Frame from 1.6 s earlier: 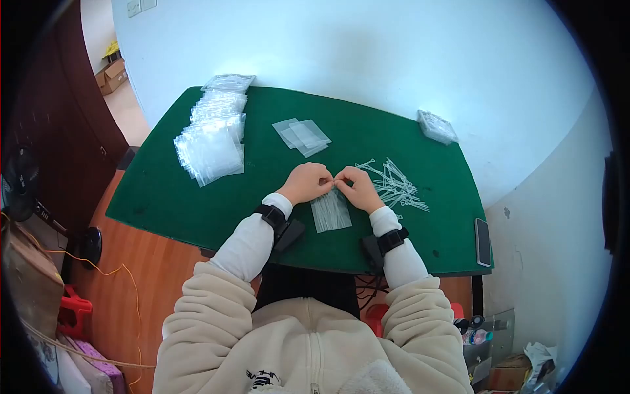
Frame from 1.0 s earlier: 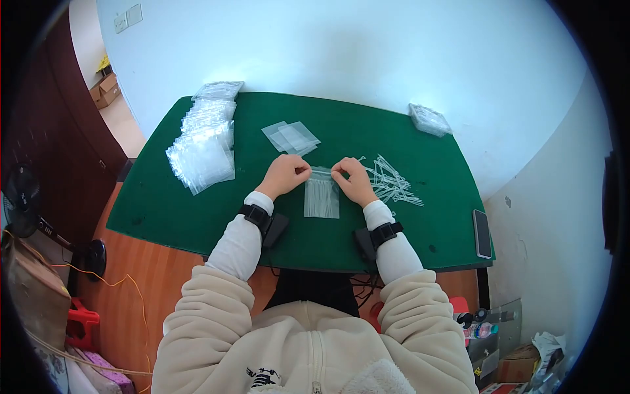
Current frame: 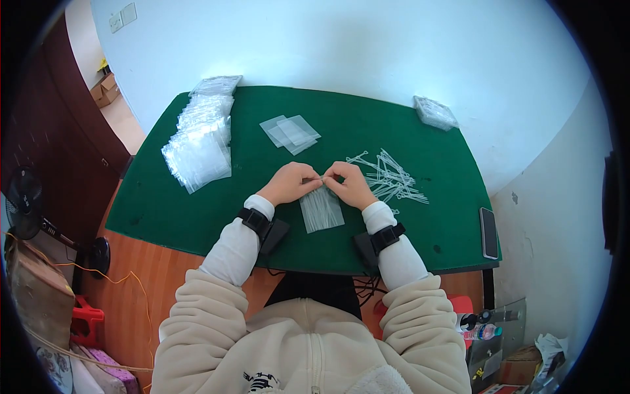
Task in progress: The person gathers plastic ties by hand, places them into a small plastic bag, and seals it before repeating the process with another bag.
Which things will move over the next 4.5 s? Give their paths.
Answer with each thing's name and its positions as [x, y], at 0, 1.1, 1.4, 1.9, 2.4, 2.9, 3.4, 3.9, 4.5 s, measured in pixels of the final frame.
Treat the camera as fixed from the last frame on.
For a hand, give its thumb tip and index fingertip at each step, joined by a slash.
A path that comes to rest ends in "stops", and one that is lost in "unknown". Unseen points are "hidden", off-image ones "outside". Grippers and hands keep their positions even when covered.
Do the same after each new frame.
clear zip bag filled with ties: [321, 208] [326, 175] [253, 172] [209, 163] [204, 156] [201, 161] stops
left hand: [319, 185]/[316, 184] [307, 179]/[303, 180] [236, 186]/[232, 188] [212, 182]/[202, 147] [202, 180]/[199, 145] [232, 175]/[231, 132] [280, 199]/[287, 159] [256, 200]/[261, 161] [269, 220]/[280, 194]
right hand: [326, 180]/[328, 179] [348, 156]/[352, 165] [347, 157]/[350, 169] [344, 159]/[350, 172] [336, 182]/[343, 183] [432, 216]/[434, 208] [479, 236]/[499, 233] [478, 236]/[502, 228] [350, 212]/[348, 183]

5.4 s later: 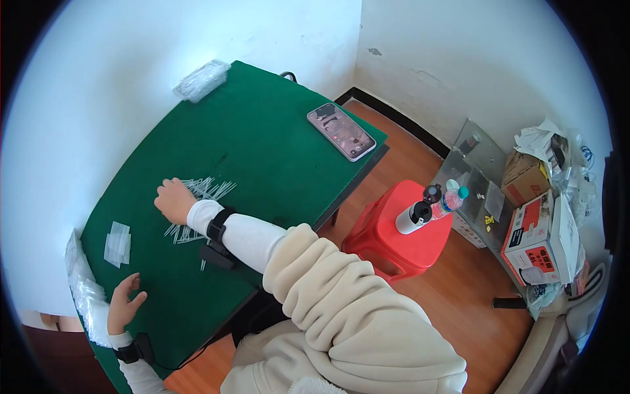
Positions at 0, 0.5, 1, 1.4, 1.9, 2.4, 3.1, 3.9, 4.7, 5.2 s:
small bunch of clear plastic ties: hidden hidden [174, 198] [165, 198] [154, 185] [151, 189] [160, 186] stops
few clear plastic ties: hidden hidden hidden hidden hidden hidden hidden hidden [179, 205] [164, 201]
left hand: [144, 296]/[137, 275] [145, 262]/[145, 255] [138, 265]/[141, 259] [144, 265]/[146, 258] [145, 269]/[146, 263] stops
right hand: [166, 215]/[167, 207] [170, 210]/[172, 205] [173, 190]/[167, 192] [165, 194]/[164, 187] [147, 170]/[147, 164] [171, 201]/[165, 197] [165, 176]/[162, 168] [168, 178]/[159, 182] [188, 208]/[195, 196] [175, 199]/[180, 198]

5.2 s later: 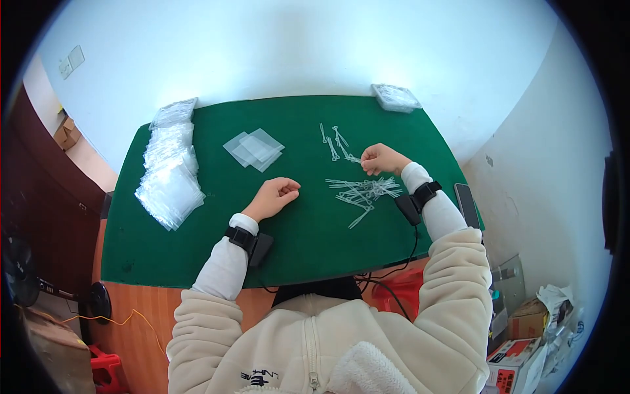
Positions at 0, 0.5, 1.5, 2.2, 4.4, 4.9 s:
few clear plastic ties: [354, 160] [356, 132] [351, 141] stops
large bunch of clear plastic ties: hidden hidden [380, 188] [380, 188] [397, 142] [395, 158]
right hand: [362, 166]/[364, 168] [358, 137]/[355, 139] [377, 181]/[380, 180] [368, 146]/[372, 142] [404, 151]/[400, 154] [412, 159]/[410, 154]

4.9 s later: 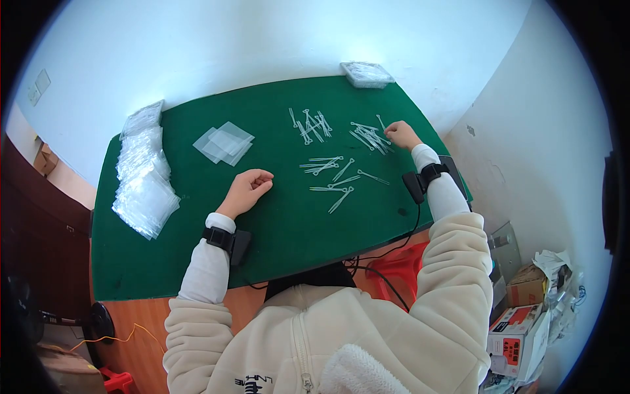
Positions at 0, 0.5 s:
right hand: [389, 135]/[386, 130] [385, 134]/[373, 129]

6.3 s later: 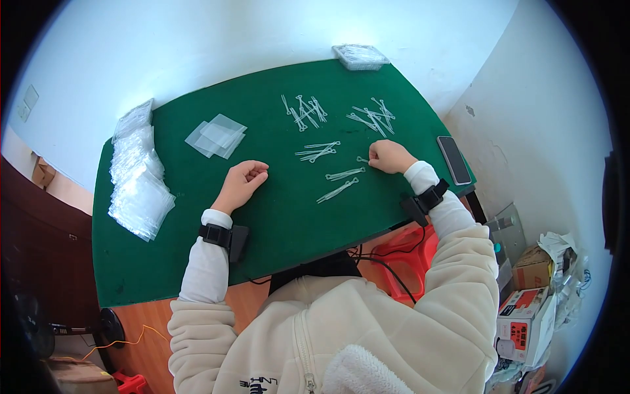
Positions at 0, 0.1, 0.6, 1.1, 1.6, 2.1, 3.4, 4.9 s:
single clear plastic tie: [366, 161] [366, 158] [317, 155] [318, 154] [325, 166] [347, 173] stops
right hand: [373, 161]/[374, 157] [371, 158]/[373, 154] [322, 154]/[322, 151] [323, 151]/[324, 150] [333, 166]/[334, 165] [326, 151]/[327, 150] [367, 59]/[365, 56] [386, 45]/[385, 45]

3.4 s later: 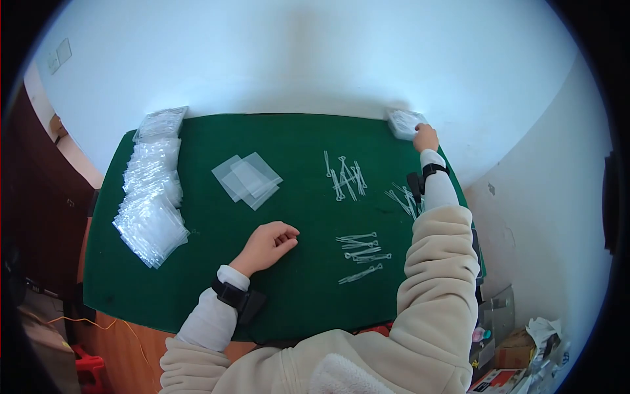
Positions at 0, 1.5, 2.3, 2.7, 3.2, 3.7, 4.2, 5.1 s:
clear plastic loop tie: hidden [431, 122] [417, 113] [398, 130] [382, 221] [347, 187] hidden hidden
left hand: [294, 241]/[295, 235] [293, 243]/[295, 235] [294, 237]/[295, 232] [296, 238]/[296, 231] [293, 239]/[294, 232] [278, 229]/[280, 224] [257, 236]/[260, 231] unknown
right hand: [417, 132]/[415, 128] [441, 124]/[439, 123] [426, 113]/[425, 112] [418, 129]/[416, 126] [380, 224]/[380, 222] [345, 194]/[347, 187] [332, 160]/[355, 158] [342, 187]/[337, 182]

